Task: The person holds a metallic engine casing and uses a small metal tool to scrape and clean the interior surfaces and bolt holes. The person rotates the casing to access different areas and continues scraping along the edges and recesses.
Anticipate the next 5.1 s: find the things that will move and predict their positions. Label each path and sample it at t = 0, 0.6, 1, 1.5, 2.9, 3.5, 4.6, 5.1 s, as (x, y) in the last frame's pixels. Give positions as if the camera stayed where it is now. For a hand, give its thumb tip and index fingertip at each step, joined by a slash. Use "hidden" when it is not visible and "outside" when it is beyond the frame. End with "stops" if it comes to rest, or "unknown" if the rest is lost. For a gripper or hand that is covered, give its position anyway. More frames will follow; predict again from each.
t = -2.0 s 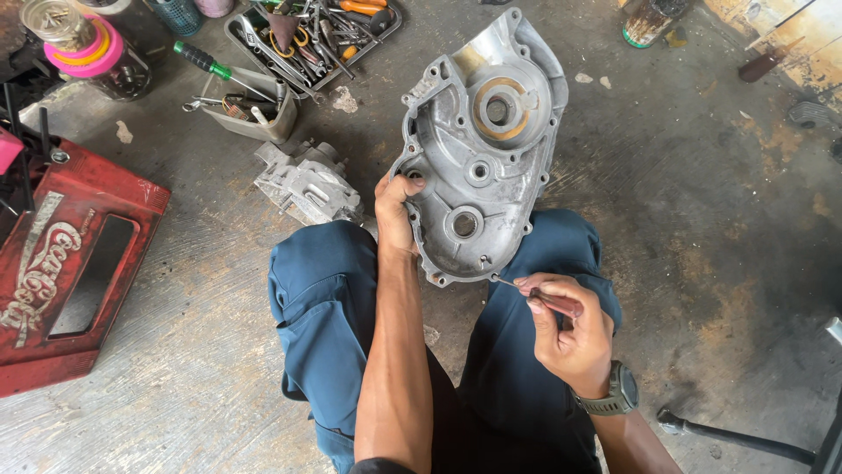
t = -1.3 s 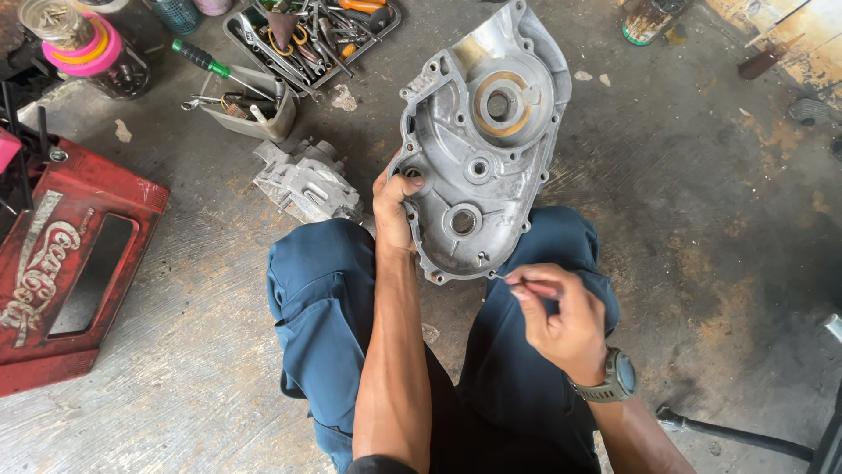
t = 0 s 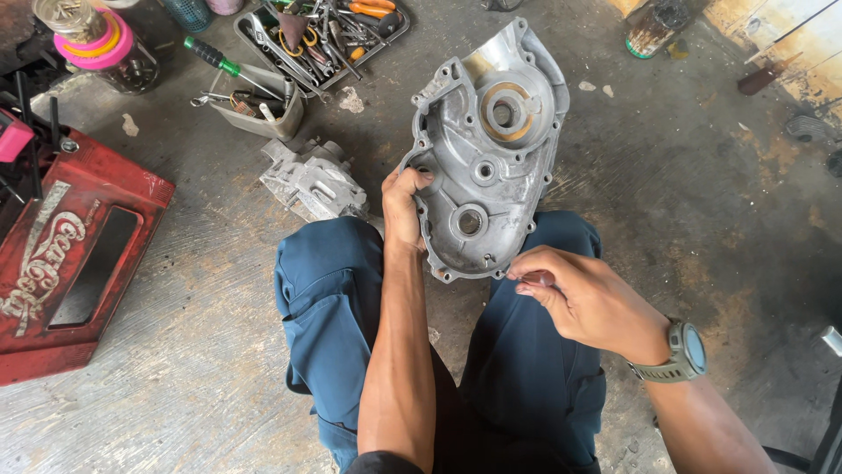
silver engine casing cover: (487, 158) (492, 156) (502, 151) (523, 143) stops
small red-handled scraper tool: (529, 278) (523, 282) (513, 293) (514, 277) (505, 285) (501, 284) (498, 265) (488, 260)
left hand: (427, 180)/(429, 174) (433, 170)/(438, 163) (442, 161)/(446, 155) (467, 139)/(472, 137) (464, 131)/(453, 136) (467, 128)/(456, 135) (469, 134)/(476, 140) (470, 130)/(474, 136)
right hand: (527, 282)/(517, 276) (521, 281)/(508, 282) (511, 288)/(493, 292) (509, 284)/(501, 268) (492, 292)/(505, 281) (489, 290)/(500, 283) (497, 269)/(487, 263) (489, 262)/(479, 258)

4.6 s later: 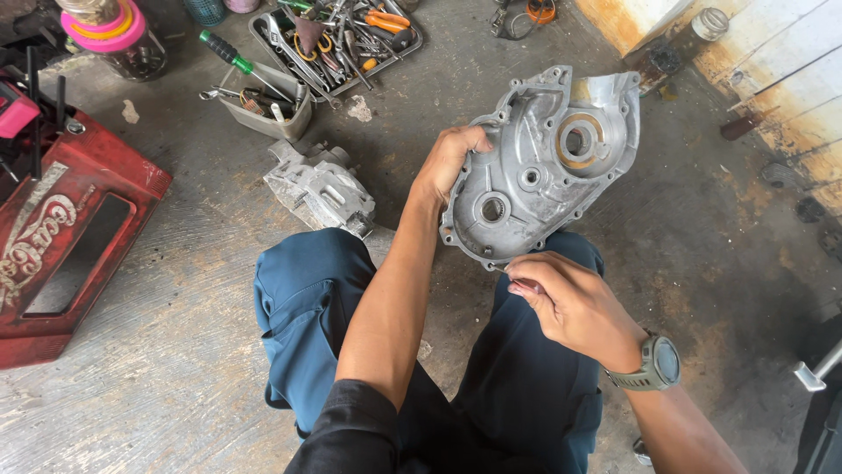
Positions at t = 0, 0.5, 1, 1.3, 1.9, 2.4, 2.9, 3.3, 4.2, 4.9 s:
right hand: (520, 285)/(509, 278) (510, 277)/(500, 273) (504, 278)/(507, 284) (513, 281)/(502, 279) (506, 285)/(488, 284) (516, 286)/(501, 286) (536, 293)/(530, 279) (519, 299)/(514, 285) (514, 300)/(509, 293) (518, 283)/(515, 271)

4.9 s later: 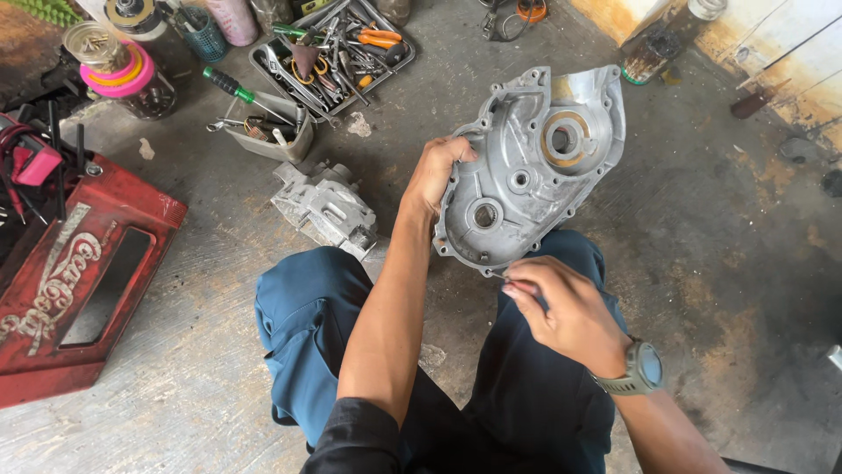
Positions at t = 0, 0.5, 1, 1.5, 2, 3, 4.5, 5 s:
small red-handled scraper tool: (518, 283) (516, 284) (511, 282) (501, 305) (508, 300) (533, 292) (513, 298) (519, 291)
left hand: (480, 161)/(482, 166) (478, 160)/(482, 164) (476, 159)/(480, 162) (473, 154)/(465, 159) (471, 153)/(460, 157) (470, 156)/(459, 162) (474, 160)/(478, 161) (468, 159)/(471, 157)
right hand: (511, 286)/(508, 274) (507, 287)/(501, 278) (508, 283)/(496, 278) (503, 315)/(495, 303) (507, 309)/(507, 294) (537, 308)/(547, 294) (504, 299)/(504, 291) (509, 285)/(510, 285)

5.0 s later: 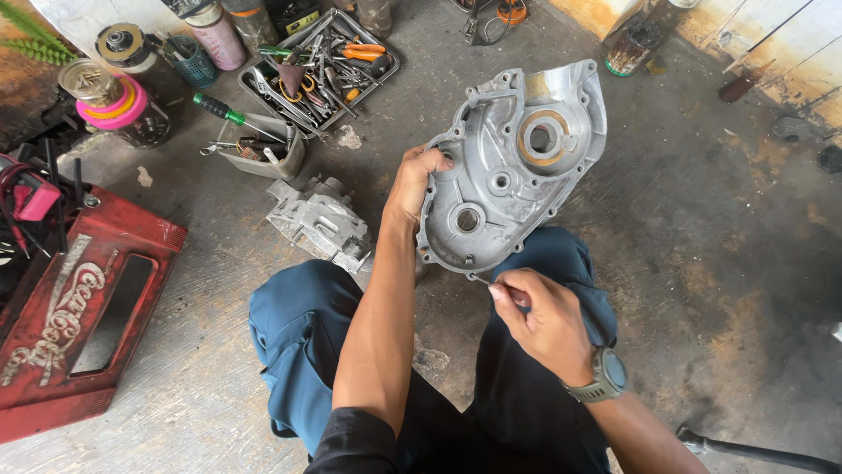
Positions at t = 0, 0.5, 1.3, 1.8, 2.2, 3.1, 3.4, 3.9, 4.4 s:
small red-handled scraper tool: (507, 292) (512, 295) (510, 294) (502, 296) (506, 301) (501, 312) (501, 318) (494, 313) (499, 290)
left hand: (450, 167)/(453, 164) (453, 170)/(459, 167) (454, 168)/(458, 167) (448, 169)/(442, 172) (447, 168)/(442, 171) (451, 166)/(443, 172) (449, 164)/(435, 171) (451, 166)/(442, 174) (456, 168)/(461, 169)
right hand: (497, 287)/(498, 287) (500, 289)/(501, 289) (503, 285)/(505, 291) (490, 289)/(498, 293) (501, 294)/(510, 300) (491, 316)/(501, 305) (490, 317)/(498, 313) (484, 312)/(489, 307) (490, 291)/(491, 286)

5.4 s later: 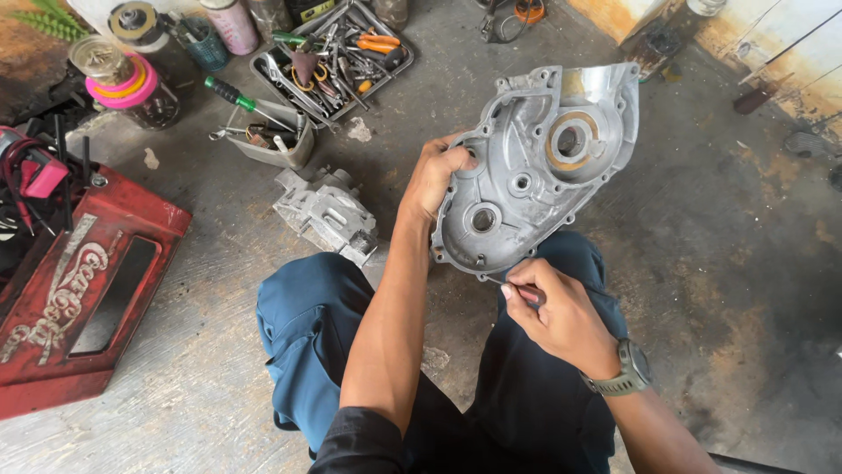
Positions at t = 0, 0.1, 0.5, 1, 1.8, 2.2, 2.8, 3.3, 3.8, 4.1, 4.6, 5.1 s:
small red-handled scraper tool: (518, 290) (525, 288) (519, 289) (521, 296) (517, 291) (523, 297) (514, 296) (540, 292) (523, 292) (518, 289) (512, 286) (510, 292)
right hand: (509, 289)/(515, 288) (516, 284)/(522, 284) (507, 287)/(514, 288) (513, 294)/(524, 292) (507, 289)/(513, 293) (515, 291)/(524, 299) (499, 287)/(512, 293) (531, 285)/(540, 289) (513, 286)/(522, 288) (504, 282)/(515, 288) (497, 281)/(510, 288) (496, 294)/(508, 290)

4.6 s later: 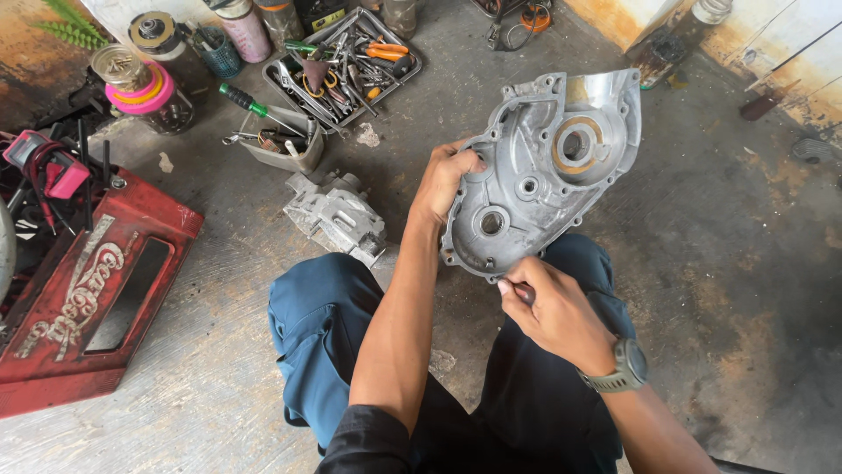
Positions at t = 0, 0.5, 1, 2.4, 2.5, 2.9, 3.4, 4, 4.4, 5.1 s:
small red-handled scraper tool: (518, 288) (517, 294) (507, 310) (507, 321) (507, 318) (513, 319) (522, 293) (526, 297) (524, 289) (519, 285)
left hand: (487, 170)/(492, 166) (483, 167)/(500, 153) (480, 166)/(497, 156) (480, 165)/(483, 164) (482, 166)/(496, 156) (479, 164)/(488, 161) (492, 170)/(503, 157) (491, 171)/(502, 159) (492, 172)/(502, 162) (492, 173)/(502, 146)
right hand: (504, 283)/(517, 290) (503, 296)/(515, 292) (499, 314)/(510, 312) (504, 325)/(506, 325) (503, 319)/(509, 323) (512, 321)/(514, 320) (509, 291)/(516, 288) (513, 292)/(526, 297) (508, 285)/(523, 291) (503, 282)/(520, 290)

